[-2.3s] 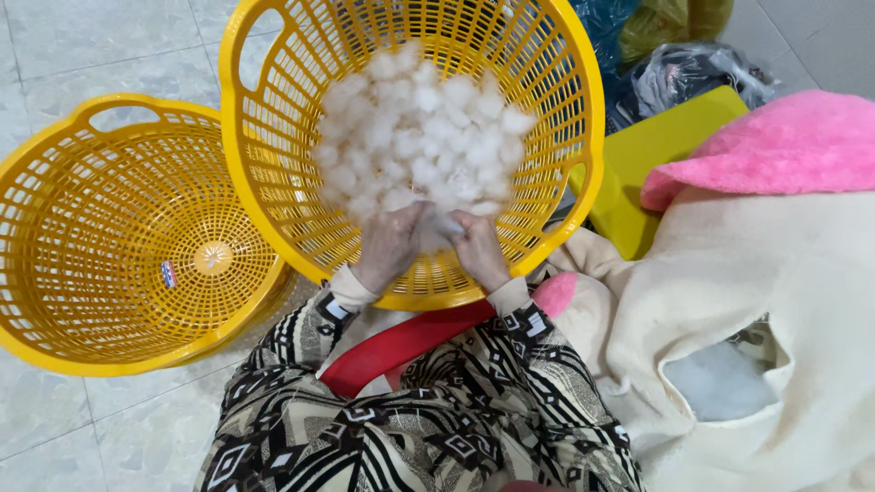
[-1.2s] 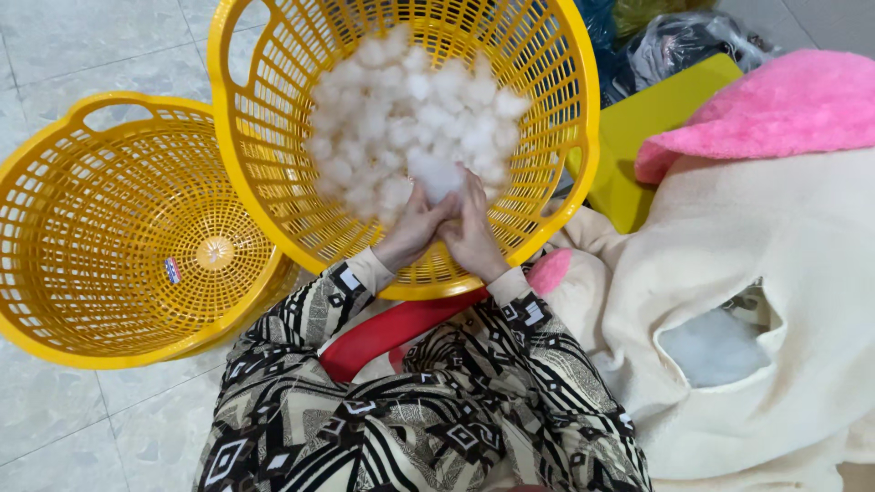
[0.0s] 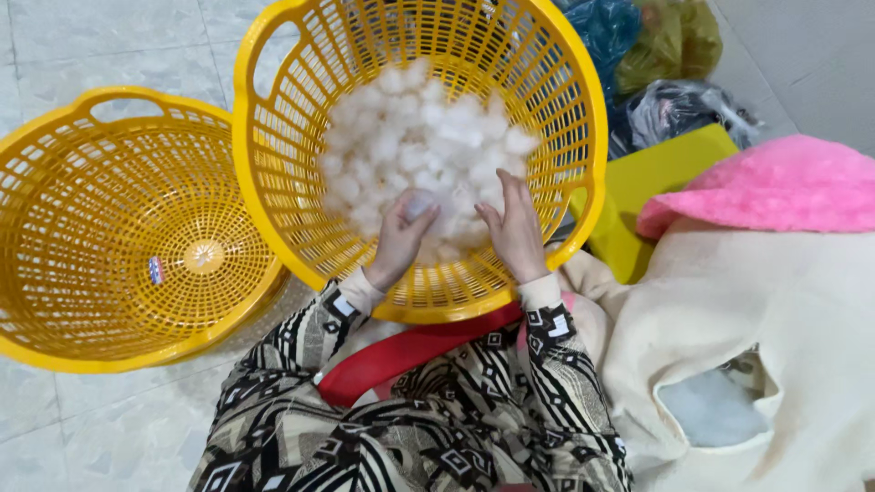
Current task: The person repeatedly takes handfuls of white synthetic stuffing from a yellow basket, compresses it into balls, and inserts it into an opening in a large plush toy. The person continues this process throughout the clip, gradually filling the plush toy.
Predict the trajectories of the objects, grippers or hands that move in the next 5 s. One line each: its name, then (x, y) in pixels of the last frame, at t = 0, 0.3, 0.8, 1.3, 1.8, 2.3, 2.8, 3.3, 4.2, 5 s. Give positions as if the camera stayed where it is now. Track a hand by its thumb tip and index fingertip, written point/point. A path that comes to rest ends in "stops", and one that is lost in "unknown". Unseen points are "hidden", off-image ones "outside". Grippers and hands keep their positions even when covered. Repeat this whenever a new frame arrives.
small wad of white stuffing: (420, 208) (463, 207) (395, 150) (486, 188) hidden hidden hidden hidden hidden hidden
large wad of white stuffing: (711, 407) (711, 407) (711, 407) (711, 407) (711, 407) (711, 407) (711, 389) (766, 392) (698, 312) (511, 179)
left hand: (438, 204)/(440, 191) (446, 201)/(459, 179) (365, 156)/(372, 129) (443, 225)/(456, 184) (533, 285)/(563, 246) (690, 393)/(753, 366) (677, 348)/(709, 354) (723, 370)/(766, 352) (708, 264)/(703, 285) (499, 146)/(507, 141)
right hand: (480, 199)/(503, 161) (457, 227)/(464, 199) (476, 219)/(481, 221) (487, 215)/(509, 171) (580, 317)/(628, 281) (754, 474)/(823, 475) (671, 412)/(771, 407) (689, 381)/(823, 416) (670, 394)/(678, 377) (656, 342)/(668, 321)

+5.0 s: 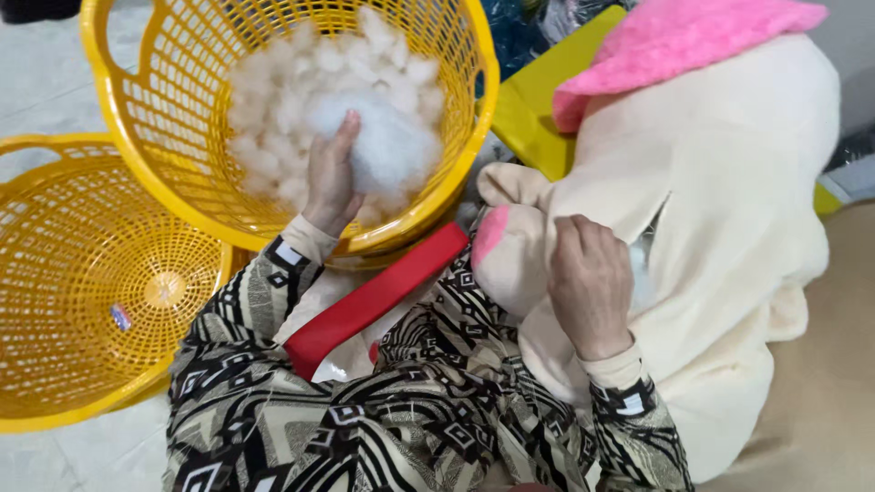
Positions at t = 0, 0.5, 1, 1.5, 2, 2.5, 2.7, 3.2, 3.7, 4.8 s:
large wad of white stuffing: (376, 141) (335, 160) (323, 181) (320, 164) (345, 145) (340, 148) (384, 150) (348, 162) (343, 181) (350, 152)
left hand: (355, 114)/(366, 108) (297, 155)/(307, 118) (340, 187)/(339, 172) (303, 157)/(313, 143) (345, 171)/(296, 111) (246, 164)/(248, 161) (247, 141)/(235, 142) (361, 190)/(342, 144) (357, 185)/(354, 163) (340, 170)/(292, 113)
right hand: (556, 247)/(558, 224) (375, 183)/(377, 163) (387, 152)/(389, 148) (397, 141)/(406, 73) (352, 177)/(352, 127) (360, 175)/(359, 152) (385, 157)/(391, 140) (387, 179)/(370, 182) (372, 156)/(370, 150) (369, 182)/(368, 127)

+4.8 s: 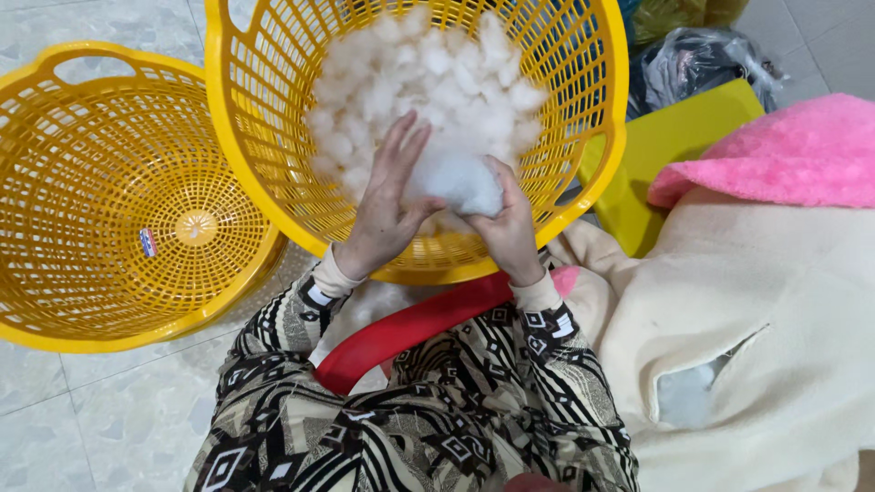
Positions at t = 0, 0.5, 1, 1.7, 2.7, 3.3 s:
large wad of white stuffing: (454, 178) (440, 219) (505, 185) (467, 166) (439, 219) (413, 210)
left hand: (443, 199)/(418, 130) (417, 185)/(417, 182) (360, 164)/(360, 155) (454, 225)/(424, 137) (454, 216)/(447, 204) (419, 209)/(399, 178)
right hand: (460, 211)/(479, 155) (447, 216)/(443, 202) (530, 185)/(534, 163) (479, 208)/(498, 170) (470, 214)/(479, 217) (664, 143)/(678, 151)

